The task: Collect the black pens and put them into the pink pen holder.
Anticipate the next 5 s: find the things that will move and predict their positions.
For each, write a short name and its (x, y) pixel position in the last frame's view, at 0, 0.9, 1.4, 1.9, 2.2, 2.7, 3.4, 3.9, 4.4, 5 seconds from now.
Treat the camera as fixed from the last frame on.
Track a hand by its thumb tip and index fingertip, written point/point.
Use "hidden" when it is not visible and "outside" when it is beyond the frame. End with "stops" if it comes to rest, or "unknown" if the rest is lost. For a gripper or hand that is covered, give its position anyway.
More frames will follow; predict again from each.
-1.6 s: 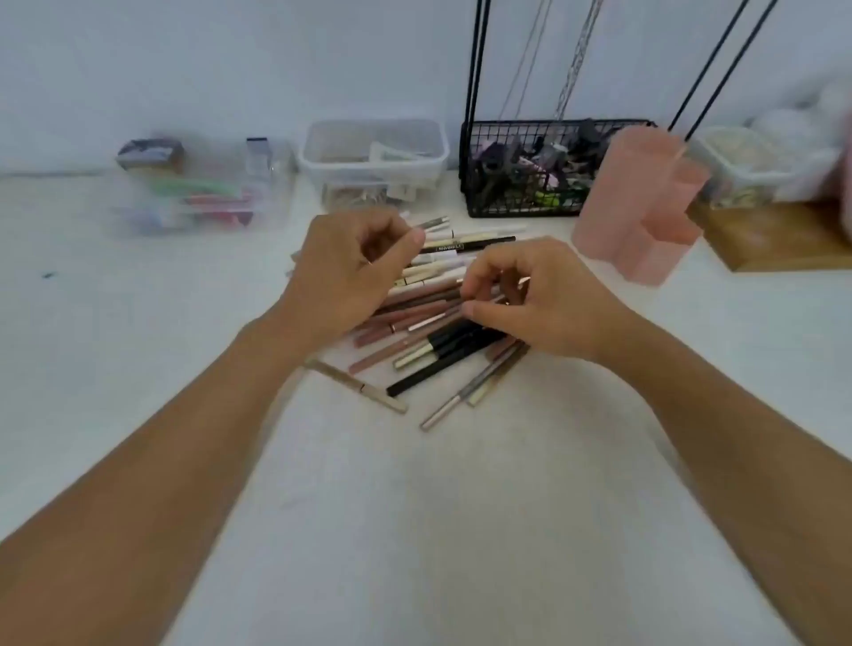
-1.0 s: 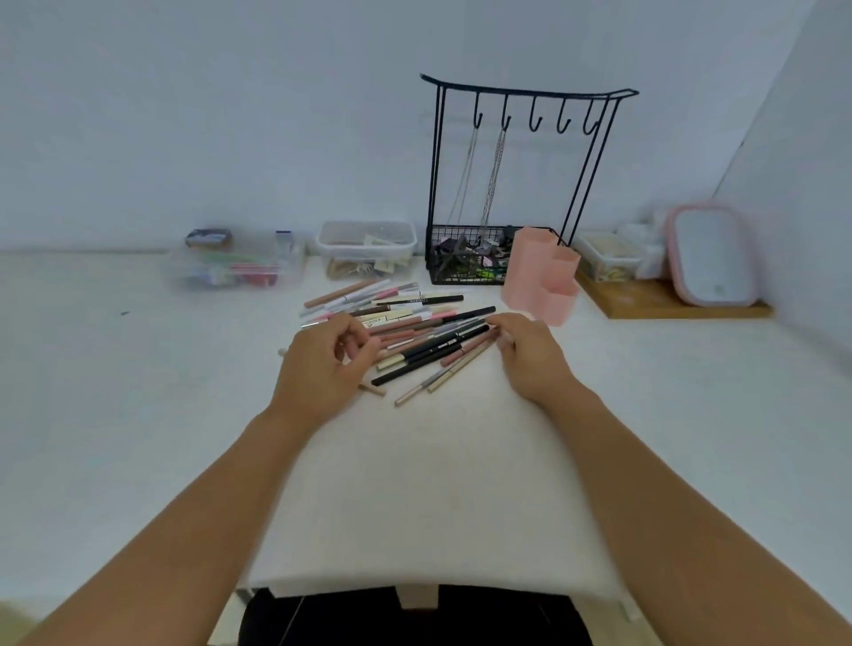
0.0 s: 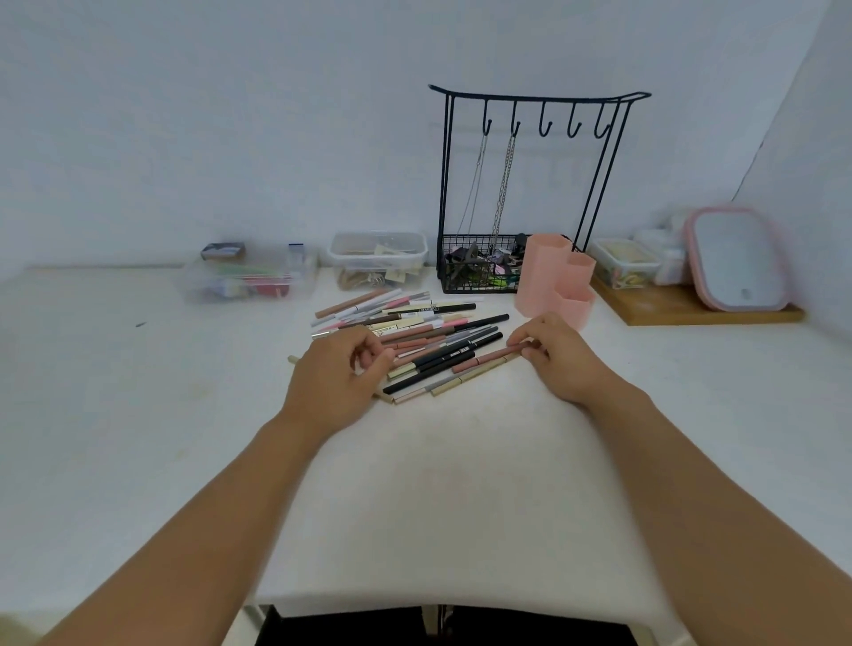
rose-brown pen: (487, 357) (486, 358) (479, 277) (334, 302) (316, 301) (329, 304) (329, 301) (353, 282) (310, 296) (331, 300)
silver pen: (433, 384) (433, 384) (433, 384) (433, 384) (433, 384) (433, 380) (451, 276) (351, 308) (302, 296) (304, 306)
black pen: (429, 372) (429, 372) (429, 372) (429, 372) (429, 372) (429, 372) (429, 372) (429, 372) (421, 374) (430, 309)
left hand: (389, 353)/(382, 362) (379, 346)/(377, 357) (381, 329)/(383, 337) (354, 307)/(382, 331) (333, 304)/(345, 335) (345, 310)/(357, 344) (374, 313)/(361, 335) (367, 295)/(387, 328) (336, 301)/(329, 340) (358, 308)/(342, 346)
right hand: (529, 348)/(510, 345) (521, 353)/(512, 348) (504, 320)/(496, 304) (415, 358)/(412, 348) (494, 345)/(490, 346) (473, 359)/(477, 361) (498, 310)/(492, 300) (433, 348)/(433, 339) (456, 365)/(457, 365) (464, 330)/(457, 333)

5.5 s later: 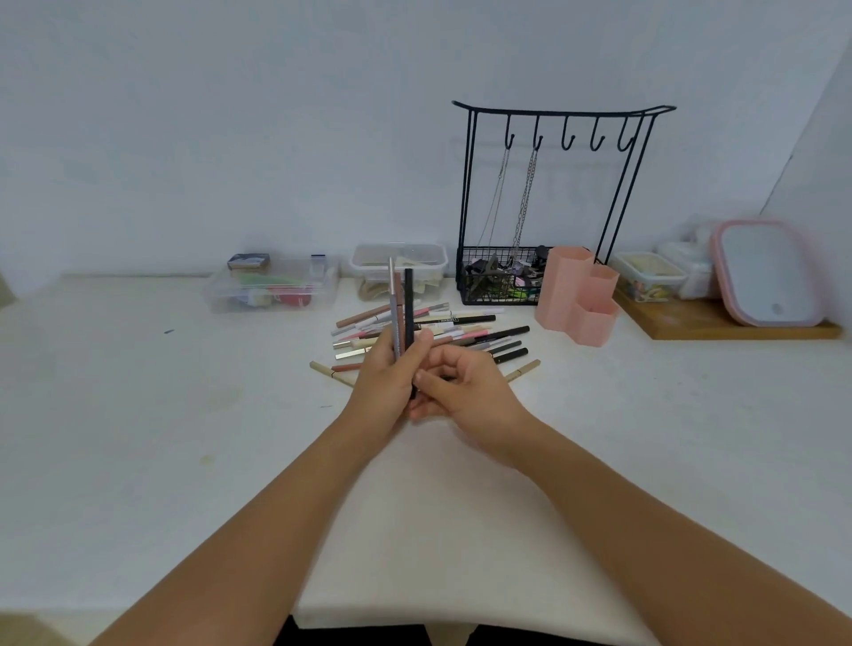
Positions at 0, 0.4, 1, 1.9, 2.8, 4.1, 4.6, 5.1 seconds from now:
silver pen: (394, 308) (375, 301) hidden hidden hidden hidden hidden hidden
black pen: (409, 326) (366, 324) (375, 307) (381, 323) (354, 319) hidden hidden hidden
black pen with white lettering: (476, 368) (479, 367) (483, 367) (409, 321) (363, 310) (387, 308) (361, 307) (378, 313)
dark gray pen: (499, 349) (499, 349) (499, 349) (499, 349) (487, 357) hidden (371, 300) hidden
black pen with gold cap: (451, 369) (451, 369) (451, 369) (451, 369) (451, 369) hidden (468, 391) (473, 312)
left hand: (434, 329)/(428, 345) (395, 312)/(411, 376) (392, 309)/(392, 355) (440, 334)/(428, 341) (402, 326)/(384, 356) (416, 329)/(412, 354) (399, 320)/(388, 355) (413, 317)/(397, 363)
right hand: (415, 379)/(411, 380) (443, 358)/(443, 358) (510, 356)/(501, 352) (416, 375)/(405, 360) (516, 350)/(506, 343) (419, 380)/(414, 364) (481, 382)/(469, 373) (473, 329)/(470, 326)

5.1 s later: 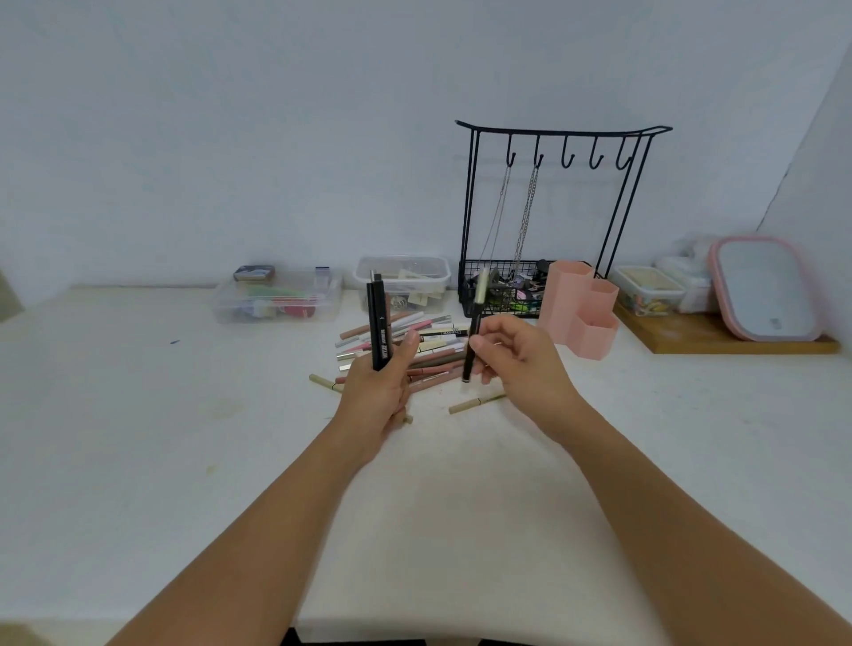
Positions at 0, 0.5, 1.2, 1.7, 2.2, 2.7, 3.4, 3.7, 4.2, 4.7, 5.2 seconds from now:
black pen with white lettering: (382, 326) (419, 339) hidden hidden hidden hidden hidden hidden hidden hidden hidden
black pen with gold cap: (475, 325) (428, 356) (344, 329) (353, 326) hidden hidden hidden hidden hidden hidden hidden
salmon pink pen: (434, 370) (424, 371) (412, 373) (413, 366) (401, 316) (394, 325) (353, 318) (357, 313) (374, 315) (383, 316) (367, 308)
pale pink pen: (434, 381) (434, 381) (434, 381) (434, 381) hidden hidden (431, 387) (428, 386) (401, 316) (390, 317) (379, 318)
silvery lilac pen: hidden hidden hidden hidden (492, 360) (492, 360) hidden hidden hidden hidden (468, 369)
left hand: (416, 330)/(400, 375) (469, 387)/(454, 377) (374, 333)/(368, 350) (380, 331)/(374, 356) (430, 355)/(412, 353) (424, 346)/(403, 377) (383, 325)/(381, 360) (395, 331)/(380, 352) (416, 341)/(400, 372) (420, 340)/(406, 374) (410, 338)/(386, 366)
right hand: (475, 342)/(471, 339) (424, 369)/(426, 371) (450, 372)/(445, 355) (449, 366)/(441, 372) (402, 387)/(387, 358) (398, 404)/(396, 399) (467, 381)/(461, 374) (473, 376)/(465, 375) (419, 376)/(412, 373) (406, 393)/(404, 387) (496, 367)/(486, 358)

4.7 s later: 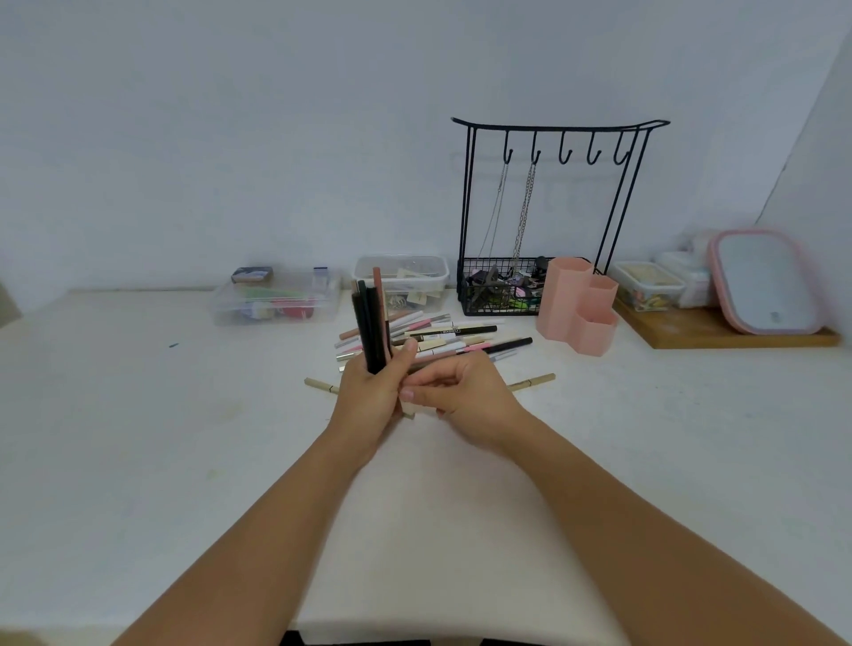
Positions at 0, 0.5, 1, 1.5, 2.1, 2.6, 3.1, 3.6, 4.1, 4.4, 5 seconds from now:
salmon pink pen: (382, 316) (366, 308) (366, 315) (389, 310) hidden hidden hidden hidden hidden hidden hidden
silvery lilac pen: hidden (468, 368) (451, 356) (425, 311) (368, 320) (361, 317) (357, 314) (369, 316) (372, 313) hidden hidden
dark brown pen: (431, 365) (431, 365) (431, 365) (431, 365) (431, 365) (435, 367) (436, 374) (399, 312) (379, 329) (357, 315) (359, 314)
rose-brown pen: hidden (430, 377) (430, 377) (430, 377) (430, 377) (430, 377) (430, 377) (430, 377) (430, 377) (428, 382) (437, 309)
left hand: (419, 339)/(407, 374) (410, 337)/(386, 366) (407, 333)/(393, 369) (443, 375)/(426, 367) (405, 332)/(380, 366) (397, 332)/(380, 362) (392, 331)/(378, 361) (422, 344)/(410, 351) (404, 346)/(396, 370) (398, 344)/(399, 371) (407, 333)/(399, 354)
right hand: (407, 393)/(405, 386) (497, 365)/(487, 357) (496, 352)/(489, 355) (414, 354)/(412, 348) (469, 345)/(466, 338) (476, 365)/(466, 350) (475, 383)/(469, 370) (433, 364)/(428, 354) (427, 359)/(430, 358) (450, 379)/(448, 374) (446, 352)/(441, 351)

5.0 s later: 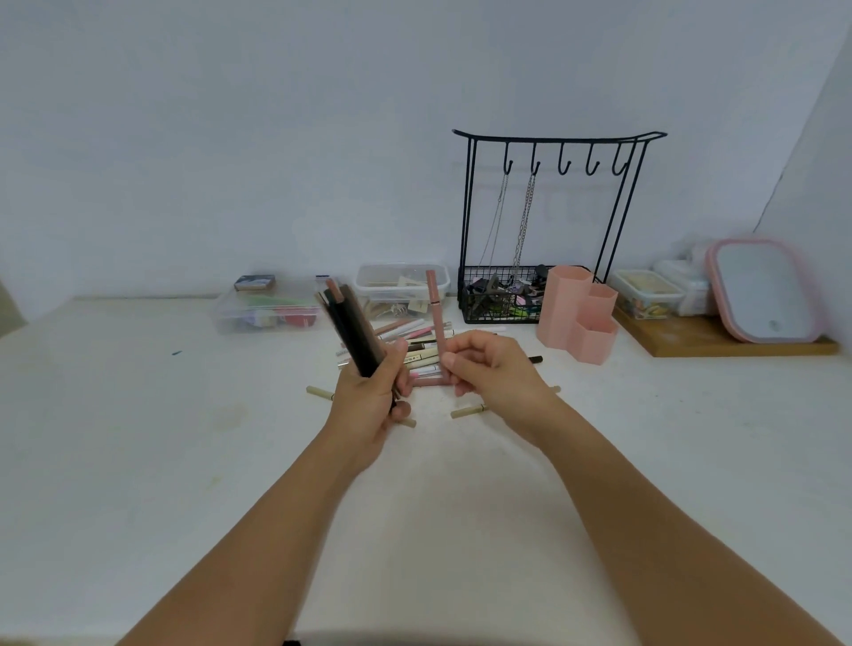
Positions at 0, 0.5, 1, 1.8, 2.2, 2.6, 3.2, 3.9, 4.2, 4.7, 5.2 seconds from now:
pink pen holder: (578, 314) (578, 314) (578, 314) (578, 314) (578, 314) (578, 314) (578, 314) (578, 314) (580, 313) (598, 345) (601, 338)
dark brown pen: (362, 325) (395, 322) (372, 327) (382, 330) (406, 334) hidden hidden hidden hidden hidden hidden
rose-brown pen: (438, 320) (407, 322) (386, 340) (405, 339) (416, 339) hidden hidden hidden hidden hidden hidden
slim black pen: (535, 360) (535, 360) (535, 360) (486, 327) (438, 336) (434, 336) hidden hidden hidden hidden hidden
bunch of black and colored pens: hidden hidden hidden hidden hidden hidden (444, 366) (539, 337) (612, 341) (632, 379) (695, 249)
left hand: (409, 342)/(400, 362) (427, 349)/(420, 376) (404, 348)/(404, 367) (419, 348)/(405, 373) (437, 361)/(432, 380) (455, 394)/(445, 394) (446, 414)/(458, 383) (474, 339)/(500, 346) (455, 335)/(468, 333) (458, 348)/(468, 347) (464, 350)/(473, 354)
right hand: (447, 361)/(442, 359) (418, 374)/(412, 373) (449, 356)/(446, 344) (493, 342)/(490, 340) (436, 358)/(435, 350) (425, 369)/(429, 361) (404, 372)/(408, 377) (501, 321)/(509, 331) (581, 343)/(587, 343) (602, 386)/(618, 390) (660, 222)/(667, 242)

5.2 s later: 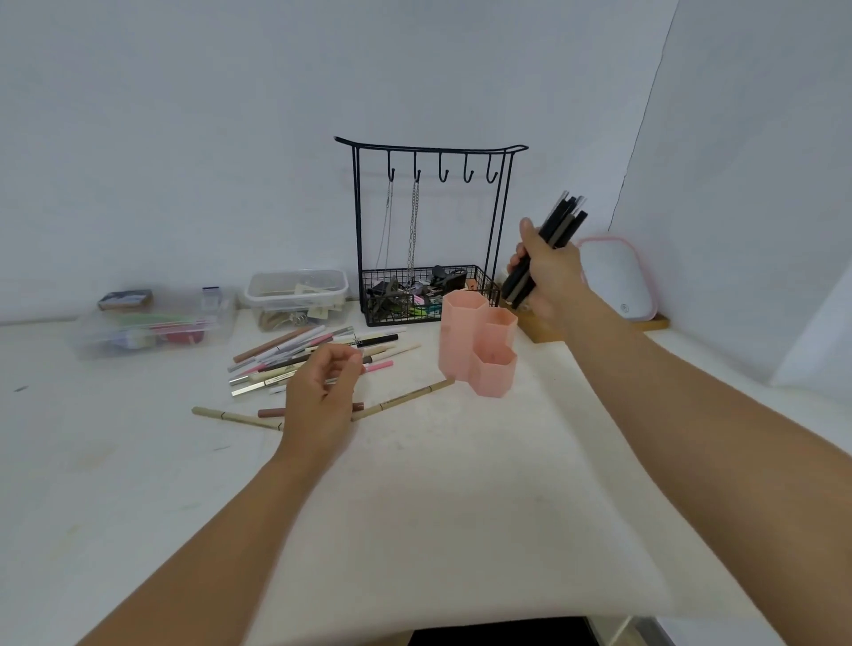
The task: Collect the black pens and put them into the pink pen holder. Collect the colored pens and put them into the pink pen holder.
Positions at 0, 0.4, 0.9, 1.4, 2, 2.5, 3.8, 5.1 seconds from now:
rose-brown pen: (276, 413) (276, 413) (276, 413) (276, 413) (289, 411) (276, 343) (207, 341) (209, 340)
white pen with pink ends: (367, 369) (367, 369) (367, 369) (367, 369) (367, 369) (367, 369) (315, 332) (194, 316)
bunch of black and colored pens: (543, 249) (507, 281) (498, 290) stops
left hand: (356, 354)/(363, 357) (354, 355)/(362, 357) (354, 355)/(361, 355) (320, 355)/(324, 354) (256, 364)/(262, 366) (297, 349)/(291, 337) (254, 348)/(257, 364) (249, 341)/(263, 366)
right hand: (521, 225)/(527, 243) (483, 266)/(489, 286) (517, 278)/(535, 291) (485, 350)/(483, 354) (336, 405)/(337, 403) (329, 364)/(325, 362) (376, 352)/(372, 356) (358, 370)/(351, 366)

